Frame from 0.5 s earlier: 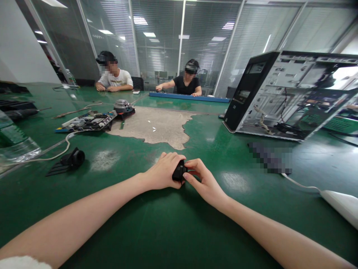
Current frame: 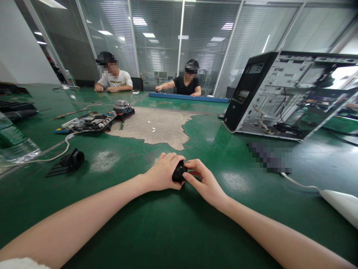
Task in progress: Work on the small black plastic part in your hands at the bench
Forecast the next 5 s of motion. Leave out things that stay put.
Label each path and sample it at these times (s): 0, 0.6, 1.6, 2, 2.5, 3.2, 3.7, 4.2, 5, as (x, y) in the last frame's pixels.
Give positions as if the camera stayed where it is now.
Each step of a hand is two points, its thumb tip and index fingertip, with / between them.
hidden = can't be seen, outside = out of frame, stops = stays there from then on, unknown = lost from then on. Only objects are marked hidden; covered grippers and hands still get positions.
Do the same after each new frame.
left hand: (181, 182)/(185, 161) (182, 183)/(185, 162) (180, 183)/(185, 163) (185, 187)/(185, 163) (183, 167)/(186, 161) (184, 165)/(184, 163) stops

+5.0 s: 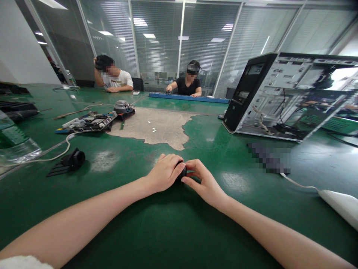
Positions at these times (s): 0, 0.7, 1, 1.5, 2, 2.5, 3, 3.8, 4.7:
left hand: (183, 163)/(184, 164) (185, 192)/(185, 163) (186, 185)/(185, 163) (188, 182)/(183, 165) (187, 182)/(184, 165) (188, 182)/(184, 164) (188, 180)/(184, 164) stops

